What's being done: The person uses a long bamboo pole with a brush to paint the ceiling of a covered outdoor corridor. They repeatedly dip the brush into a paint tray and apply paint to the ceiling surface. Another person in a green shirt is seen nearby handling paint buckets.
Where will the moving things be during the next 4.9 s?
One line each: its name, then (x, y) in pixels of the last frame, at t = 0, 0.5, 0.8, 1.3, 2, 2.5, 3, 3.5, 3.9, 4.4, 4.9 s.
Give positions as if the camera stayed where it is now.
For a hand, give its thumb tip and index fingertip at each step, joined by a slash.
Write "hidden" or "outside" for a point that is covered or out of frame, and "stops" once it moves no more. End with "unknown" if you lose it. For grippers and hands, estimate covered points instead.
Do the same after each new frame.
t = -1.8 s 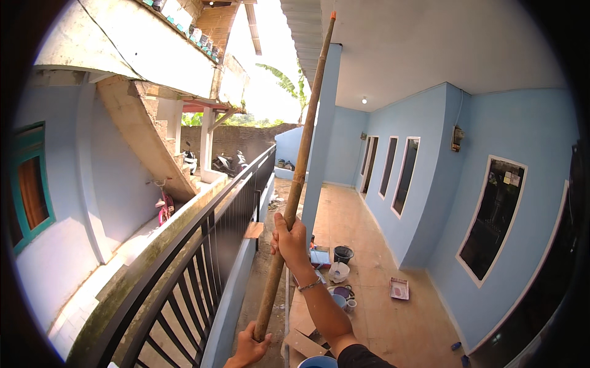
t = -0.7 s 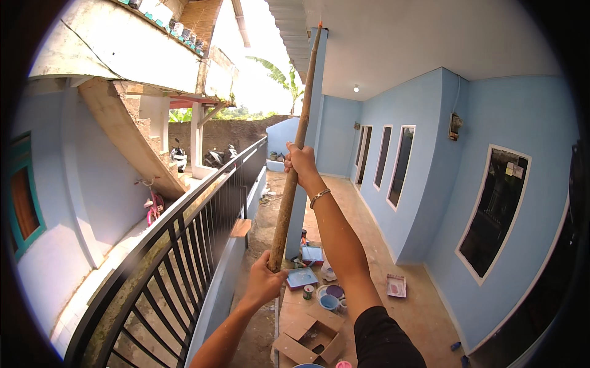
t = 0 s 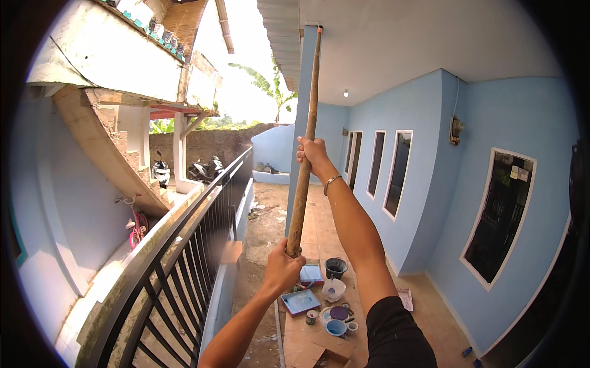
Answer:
long bamboo pole with paint roller: (310, 133) (315, 145) (326, 184) (326, 211) (325, 182) (318, 199) (315, 193) (335, 223) (326, 202) (352, 233) (343, 220)
left hand: (301, 258)/(297, 249) (308, 284)/(302, 272) (308, 357)/(299, 352) outside (302, 364)/(292, 355) outside outside (329, 306)/(332, 289) (378, 327)/(373, 334) (387, 311)/(373, 324) (353, 204)/(353, 219)
right hand: (298, 139)/(303, 145) (301, 152)/(307, 159) (304, 214)/(310, 221) (299, 260)/(303, 264) (302, 233)/(306, 236) (286, 318)/(292, 316) (287, 280)/(292, 279) (332, 346)/(343, 339) outside outside outside

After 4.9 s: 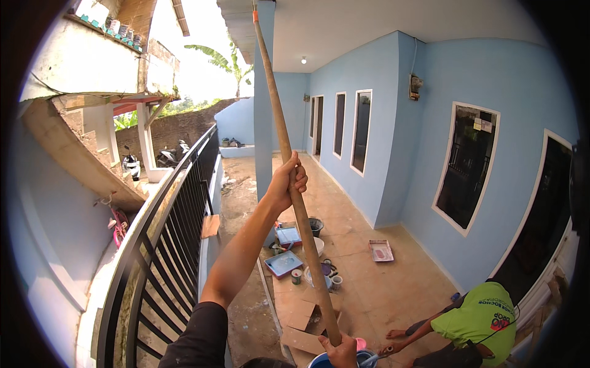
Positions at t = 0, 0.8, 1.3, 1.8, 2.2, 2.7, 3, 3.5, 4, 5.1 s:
long bamboo pole with paint roller: (289, 166) (266, 125) (278, 142) (277, 117) (285, 117) (290, 113) (290, 108) (282, 105) (276, 105) (275, 123)
left hand: (295, 150)/(298, 164) (267, 114)/(268, 116) (287, 147)/(287, 145) (286, 112)/(285, 110) (294, 116)/(293, 114) (296, 103)/(296, 102) (297, 99)/(297, 98) (286, 92)/(285, 93) (282, 92)/(282, 94) (283, 118)/(282, 118)
right hand: (319, 337)/(327, 336) (280, 240)/(290, 244) (298, 275)/(308, 279) (297, 226)/(307, 235) (307, 223)/(317, 229) (311, 215)/(324, 224) (314, 201)/(328, 211) (296, 185)/(308, 195) (291, 186)/(301, 193) (292, 236)/(303, 243)

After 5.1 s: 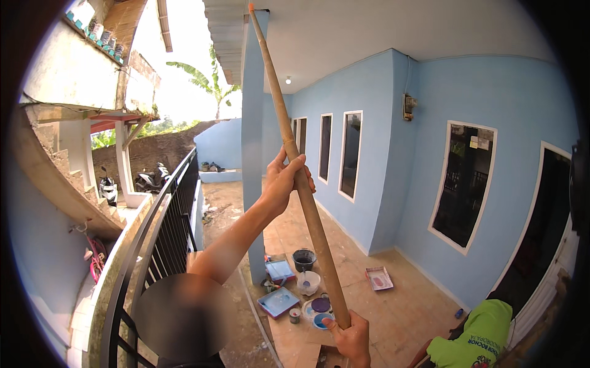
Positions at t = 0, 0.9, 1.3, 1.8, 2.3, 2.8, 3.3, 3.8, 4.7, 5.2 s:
long bamboo pole with paint roller: (294, 158) (315, 145) (307, 127) (348, 164) (350, 172) (298, 128) (321, 176) (324, 197) (324, 185) (305, 152)
left hand: (304, 151)/(301, 150) (321, 135)/(318, 135) (310, 117)/(308, 118) (363, 173)/(355, 170) (358, 161)/(350, 158) (298, 112)/(296, 114) (339, 187)/(333, 179) (330, 166)/(324, 163) (345, 208)/(337, 191) (318, 162)/(313, 158)
right hand: (325, 310)/(338, 315) (340, 289)/(352, 295) (331, 244)/(344, 252) (378, 335)/(386, 337) (374, 353)/(387, 355) (323, 251)/(337, 260) (355, 349)/(359, 349) outside outside (331, 318)/(342, 319)

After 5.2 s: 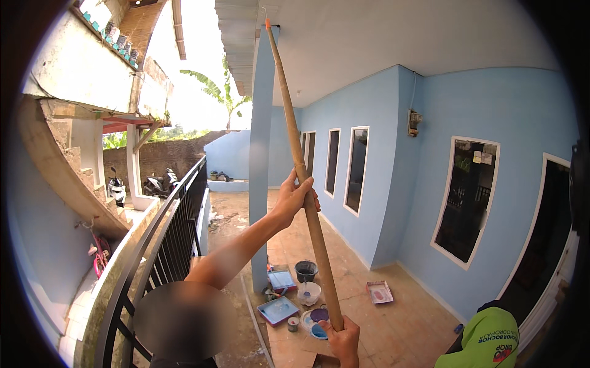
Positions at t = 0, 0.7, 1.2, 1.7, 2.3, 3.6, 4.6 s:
long bamboo pole with paint roller: (301, 170) (285, 265) (323, 316) outside outside outside outside
left hand: (313, 180)/(309, 176) (310, 300)/(310, 288) outside outside outside outside outside
right hand: (320, 323)/(331, 326) outside outside unknown

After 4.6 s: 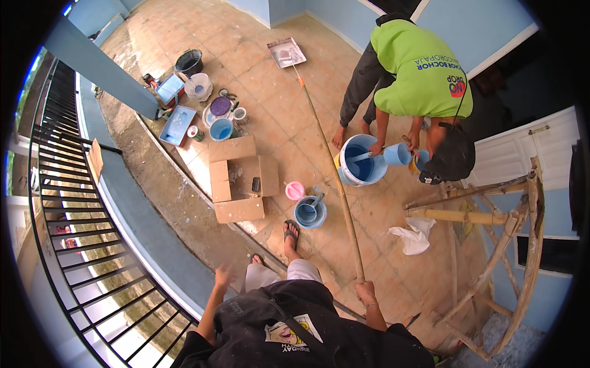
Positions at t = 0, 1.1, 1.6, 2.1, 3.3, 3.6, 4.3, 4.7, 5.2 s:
long bamboo pole with paint roller: (334, 166) (332, 146) (336, 158) (323, 139) outside hidden hidden hidden hidden
left hand: (231, 265)/(232, 264) (229, 264)/(230, 262) (233, 269)/(234, 267) (231, 268)/(231, 267) (220, 287)/(220, 284) (202, 261)/(204, 252) unknown
right hand: (356, 283)/(357, 287) (358, 255)/(359, 260) (360, 274)/(363, 278) (331, 237)/(334, 239) (256, 287)/(270, 287) (231, 285)/(254, 288) (238, 279)/(245, 272) (281, 257)/(289, 254) (227, 136)/(251, 131)

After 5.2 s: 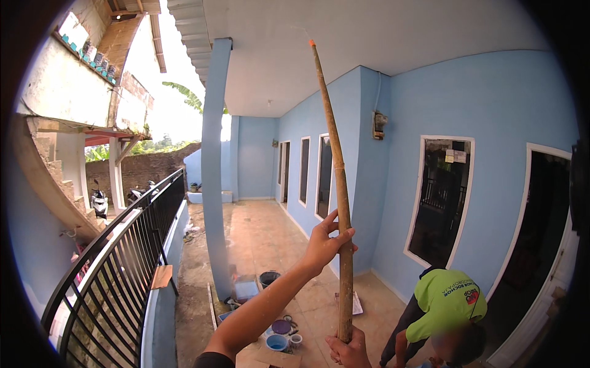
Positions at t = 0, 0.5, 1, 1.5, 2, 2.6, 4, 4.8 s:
long bamboo pole with paint roller: (340, 184) (322, 155) (354, 185) (386, 201) (343, 169) (355, 178) (328, 174) (333, 181)
left hand: (353, 229)/(341, 209) (332, 174)/(329, 166) (365, 221)/(350, 200) (399, 262)/(381, 233) (349, 188)/(347, 181) (365, 210)/(355, 195) (335, 204)/(332, 191) (342, 217)/(335, 203)
right hand: (327, 337)/(335, 338) (317, 258)/(323, 259) (345, 321)/(352, 323) (365, 364)/(374, 363) (335, 275)/(341, 275) (347, 299)/(353, 300) (318, 289)/(323, 290) (322, 309)/(328, 310)

